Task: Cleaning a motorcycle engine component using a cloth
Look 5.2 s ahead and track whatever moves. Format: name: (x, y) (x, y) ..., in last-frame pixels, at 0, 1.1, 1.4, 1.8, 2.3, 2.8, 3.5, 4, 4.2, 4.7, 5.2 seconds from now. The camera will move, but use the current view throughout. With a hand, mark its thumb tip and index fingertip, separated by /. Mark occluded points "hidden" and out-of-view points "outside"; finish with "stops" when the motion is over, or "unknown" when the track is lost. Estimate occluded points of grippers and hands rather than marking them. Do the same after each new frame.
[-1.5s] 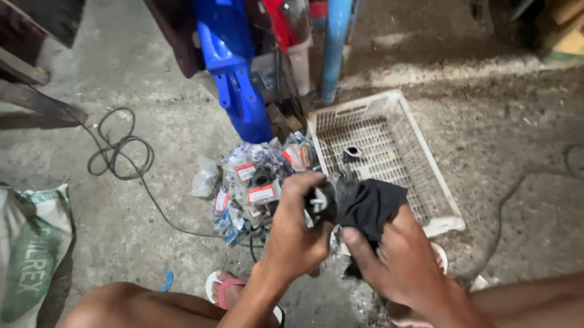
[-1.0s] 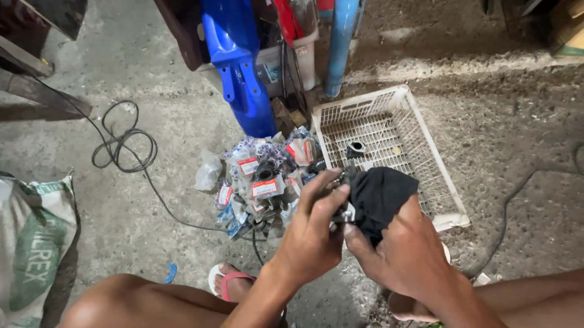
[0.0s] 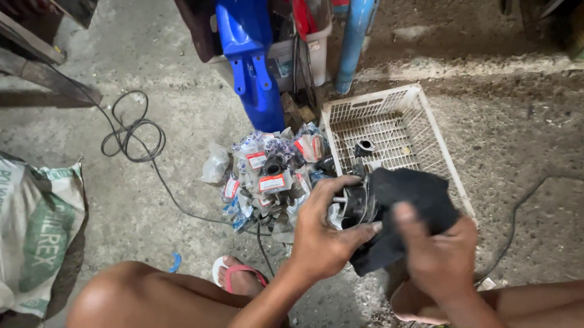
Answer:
black intake manifold with silver flange: (357, 202) (343, 191) (336, 190) (343, 205) (338, 197) (342, 200) (347, 202) (352, 207) (354, 206) (354, 205) (357, 209)
black cloth: (411, 208) (393, 199) (382, 209) (382, 201) (388, 203) (408, 196) (398, 195) (397, 202) (400, 194) (398, 207) (398, 190)
left hand: (372, 229)/(357, 182) (356, 217)/(342, 160) (343, 211)/(332, 162) (341, 214)/(340, 173) (349, 233)/(342, 176) (363, 235)/(348, 188) (367, 235)/(351, 202) (371, 240)/(357, 212) (372, 236)/(357, 210) (364, 239)/(361, 201) (370, 241)/(356, 207)
right hand: (402, 213)/(394, 193) (389, 215)/(378, 199) (383, 245)/(392, 250) (373, 238)/(382, 233) (369, 231)/(365, 223) (388, 224)/(381, 225) (391, 215)/(380, 197) (397, 220)/(382, 224) (409, 203)/(380, 203) (399, 234)/(378, 225) (406, 201)/(377, 193)

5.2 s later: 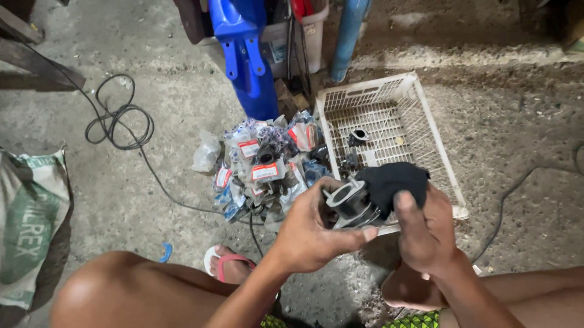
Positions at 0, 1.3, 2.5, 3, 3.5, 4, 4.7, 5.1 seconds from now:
black intake manifold with silver flange: (352, 203) (327, 193) (341, 211) (321, 208) (318, 208) (308, 213) (313, 219) (324, 194)
black cloth: (395, 184) (370, 212) (362, 194) (378, 197) (361, 201) (375, 206) (350, 218) (357, 202)
left hand: (366, 236)/(352, 201) (310, 179)/(324, 184) (333, 196)/(334, 194) (307, 182)/(325, 175) (309, 184)/(330, 180) (294, 181)/(310, 189) (300, 193)/(303, 202) (290, 171)/(332, 169)
right hand: (403, 195)/(373, 187) (347, 234)/(343, 226) (358, 234)/(334, 203) (391, 222)/(366, 206) (353, 228)/(340, 225) (400, 229)/(375, 209) (340, 247)/(329, 228) (331, 226)/(347, 187)

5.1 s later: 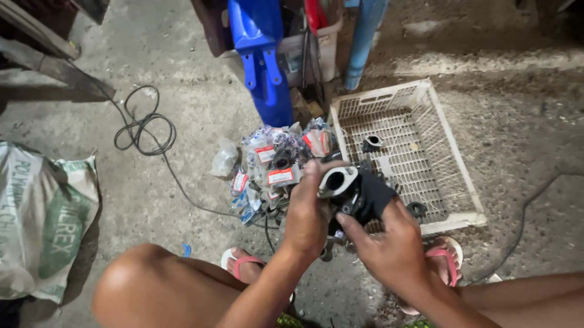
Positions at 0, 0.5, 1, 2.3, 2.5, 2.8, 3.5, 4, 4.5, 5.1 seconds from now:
black intake manifold with silver flange: (340, 190) (332, 192) (342, 205) (335, 200) (344, 212) (343, 208) (326, 194) (333, 198) (342, 199) (362, 203)
black cloth: (372, 198) (359, 209) (366, 213) (381, 203) (380, 193) (374, 193) (364, 207) (383, 212) (381, 216) (391, 207)
left hand: (308, 166)/(348, 165) (312, 162)/(326, 166) (329, 183)/(335, 180) (318, 167)/(341, 167) (326, 174)/(346, 172) (324, 170)/(339, 166) (300, 162)/(315, 161) (314, 168)/(326, 158) (323, 168)/(328, 159) (351, 184)/(353, 165)
right hand: (347, 221)/(363, 183) (335, 244)/(340, 214) (362, 244)/(345, 204) (357, 262)/(351, 205) (346, 255)/(340, 198) (341, 255)/(347, 212) (345, 265)/(336, 211) (385, 246)/(369, 213) (414, 247)/(375, 204) (388, 226)/(385, 192)

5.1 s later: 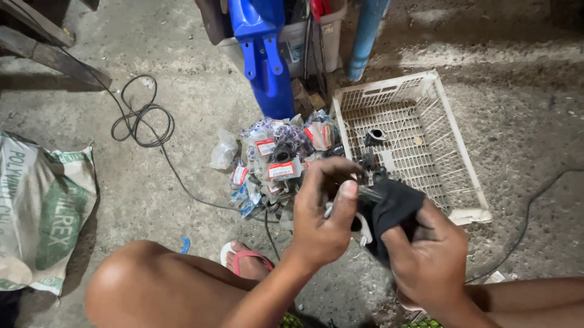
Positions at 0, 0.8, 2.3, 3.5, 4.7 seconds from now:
black intake manifold with silver flange: (361, 208) (339, 201) (327, 198) (330, 193) (316, 189)
black cloth: (392, 211) (381, 210) (365, 206) (373, 219) (356, 241)
left hand: (351, 188)/(353, 167) (299, 174)/(333, 176) (292, 176)/(325, 172) (293, 166)/(321, 172) (271, 167)/(307, 166)
right hand: (388, 231)/(385, 195) (369, 223)/(367, 208) (346, 254)/(341, 206) (382, 229)/(371, 207) (353, 238)/(340, 230)

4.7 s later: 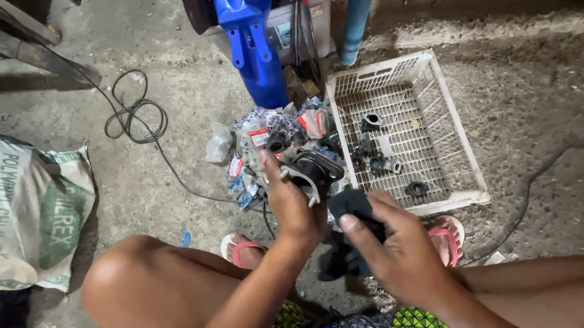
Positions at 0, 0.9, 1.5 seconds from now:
black intake manifold with silver flange: (310, 176) (329, 187) (341, 202)
black cloth: (351, 228) (370, 215) (366, 214)
left hand: (263, 156)/(300, 153) (293, 154)/(325, 162) (314, 172)/(338, 176)
right hand: (348, 224)/(336, 216) (375, 217)/(372, 198) (369, 225)/(362, 206)

